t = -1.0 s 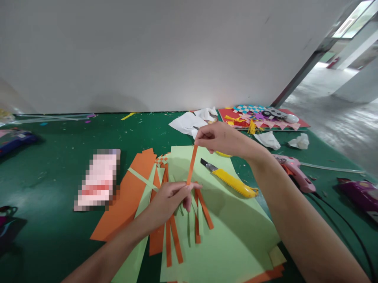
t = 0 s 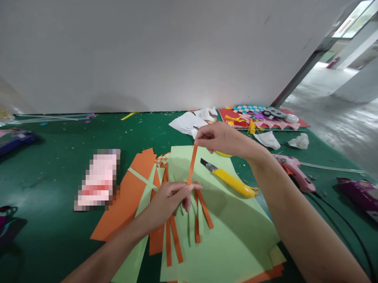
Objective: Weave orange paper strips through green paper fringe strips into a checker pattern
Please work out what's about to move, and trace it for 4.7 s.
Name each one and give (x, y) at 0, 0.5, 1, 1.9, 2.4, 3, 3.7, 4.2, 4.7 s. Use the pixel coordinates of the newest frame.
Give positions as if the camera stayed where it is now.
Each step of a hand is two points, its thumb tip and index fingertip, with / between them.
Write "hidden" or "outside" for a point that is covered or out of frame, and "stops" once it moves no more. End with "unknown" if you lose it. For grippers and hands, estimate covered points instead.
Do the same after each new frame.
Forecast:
orange paper strip: (193, 164) (192, 164) (192, 165) (192, 167) (184, 176) (180, 180) (179, 188) (179, 188) (182, 189)
left hand: (193, 184)/(188, 210) (193, 183)/(190, 209) (194, 186)/(188, 210) (193, 183)/(191, 207) (180, 167)/(193, 173) (177, 169)/(189, 176) (178, 170)/(186, 179) (179, 171)/(188, 175) (183, 173)/(192, 179)
right hand: (198, 143)/(200, 149) (198, 143)/(200, 148) (198, 143)/(199, 148) (197, 145)/(199, 150) (185, 161)/(187, 167) (182, 165)/(185, 169) (182, 159)/(181, 166) (189, 165)/(184, 170) (189, 169)/(188, 172)

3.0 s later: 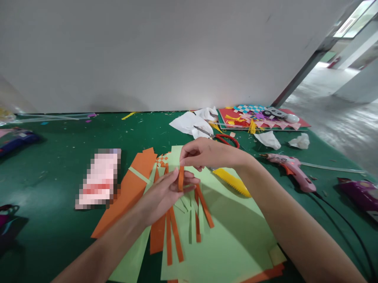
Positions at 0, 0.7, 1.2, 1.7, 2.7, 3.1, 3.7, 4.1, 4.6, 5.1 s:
orange paper strip: (181, 179) (180, 187) (179, 187) (182, 189) (181, 189) (182, 189) (186, 186) (194, 164) (196, 162) (242, 213)
left hand: (178, 168)/(190, 176) (179, 170)/(187, 179) (180, 170)/(189, 174) (183, 173)/(192, 179) (184, 172)/(189, 179) (183, 171)/(191, 178) (191, 177)/(198, 192) (192, 180)/(199, 194) (192, 182)/(198, 196) (180, 171)/(184, 174)
right hand: (182, 164)/(186, 169) (183, 158)/(182, 166) (190, 164)/(184, 170) (189, 168)/(189, 172) (188, 162)/(186, 169) (188, 167)/(188, 173) (192, 165)/(194, 168) (200, 148)/(201, 152) (204, 143)/(203, 148) (226, 168)/(227, 172)

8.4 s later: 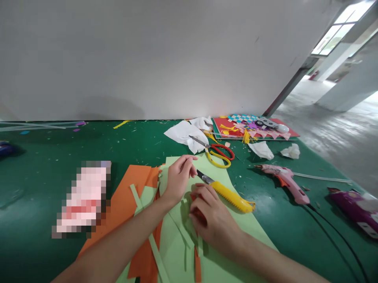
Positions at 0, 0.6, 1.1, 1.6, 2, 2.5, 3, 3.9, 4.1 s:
orange paper strip: hidden hidden (211, 222) (211, 222) (212, 229) (208, 222) (231, 187) (206, 222) (206, 223)
light green paper strip: hidden (199, 225) (208, 186) (189, 188) (186, 181) (182, 176) (186, 185) (191, 180) (189, 183)
light green paper strip: hidden hidden (201, 226) (201, 226) (201, 226) (204, 217) (216, 205) (205, 228) (207, 233)
left hand: (192, 159)/(199, 160) (196, 162)/(202, 166) (203, 184)/(207, 189) (196, 174)/(195, 178) (194, 171)/(192, 173) (182, 162)/(197, 167) (195, 172)/(202, 170) (195, 173)/(197, 171) (195, 173)/(196, 172)
right hand: (192, 213)/(191, 214) (196, 206)/(193, 208) (211, 184)/(210, 187) (205, 203)/(204, 197) (200, 202)/(195, 198) (215, 188)/(214, 190) (234, 175)/(238, 172) (208, 238)/(205, 231) (209, 243)/(213, 237)

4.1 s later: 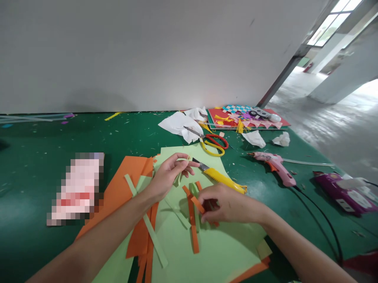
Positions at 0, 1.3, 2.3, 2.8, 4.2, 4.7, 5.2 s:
orange paper strip: (200, 206) (204, 201) (216, 180) (218, 160) (223, 154) (222, 160) (222, 170)
light green paper strip: (182, 170) (184, 180) (179, 187) (175, 190) (176, 192) (179, 192) (176, 194)
left hand: (188, 160)/(189, 160) (190, 161)/(190, 167) (192, 162)/(190, 169) (192, 164)/(189, 170) (190, 162)/(187, 161) (191, 163)/(186, 161) (190, 162)/(184, 158)
right hand: (201, 223)/(205, 218) (206, 207)/(199, 212) (225, 158)/(214, 160) (235, 148)/(229, 145) (244, 148)/(237, 142) (234, 154)/(226, 151) (230, 160)/(224, 161)

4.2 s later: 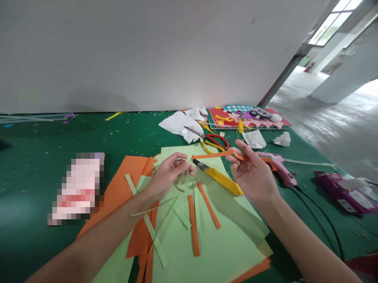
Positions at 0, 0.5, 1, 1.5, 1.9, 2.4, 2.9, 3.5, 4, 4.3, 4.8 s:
orange paper strip: (223, 154) (222, 160) (222, 170) (212, 171) (208, 177) (209, 176) (199, 188) (195, 194) (195, 193) (196, 179) (195, 175)
light green paper strip: (176, 192) (179, 192) (176, 194) (176, 194) (175, 195) (170, 208) (168, 209) (170, 207) (172, 204) (175, 202) (173, 205)
left hand: (190, 162)/(187, 161) (191, 163)/(186, 161) (190, 162)/(184, 157) (191, 162)/(190, 154) (193, 165)/(194, 157) (198, 171)/(202, 162) (197, 175)/(201, 170) (197, 178)/(203, 174) (197, 174)/(204, 176) (192, 170)/(205, 174) (197, 178)/(205, 171)
right hand: (244, 148)/(237, 141) (234, 154)/(226, 150) (231, 159)/(224, 161) (221, 164)/(213, 164) (208, 174)/(209, 170) (207, 174)/(208, 169) (201, 182)/(199, 164) (203, 178)/(202, 172) (203, 178)/(204, 181) (205, 172)/(209, 181) (208, 170)/(210, 183)

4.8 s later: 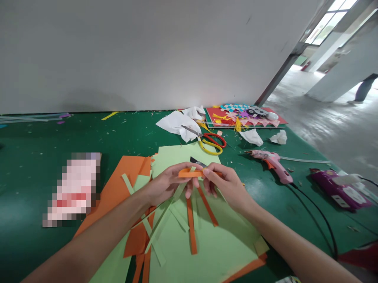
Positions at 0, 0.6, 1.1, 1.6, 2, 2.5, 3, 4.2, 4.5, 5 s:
orange paper strip: (191, 174) (190, 172) (194, 169) (199, 184) (198, 190) (199, 173) (200, 172) (199, 174) stops
light green paper strip: (169, 204) (168, 205) (167, 207) (166, 208) (163, 214) (165, 208) (162, 215) stops
right hand: (204, 168)/(207, 182) (200, 174)/(202, 185) (203, 172)/(206, 184) (199, 176)/(198, 181) (192, 187)/(200, 187) (201, 175)/(200, 185) (203, 176)/(204, 186) (203, 177)/(204, 188) stops

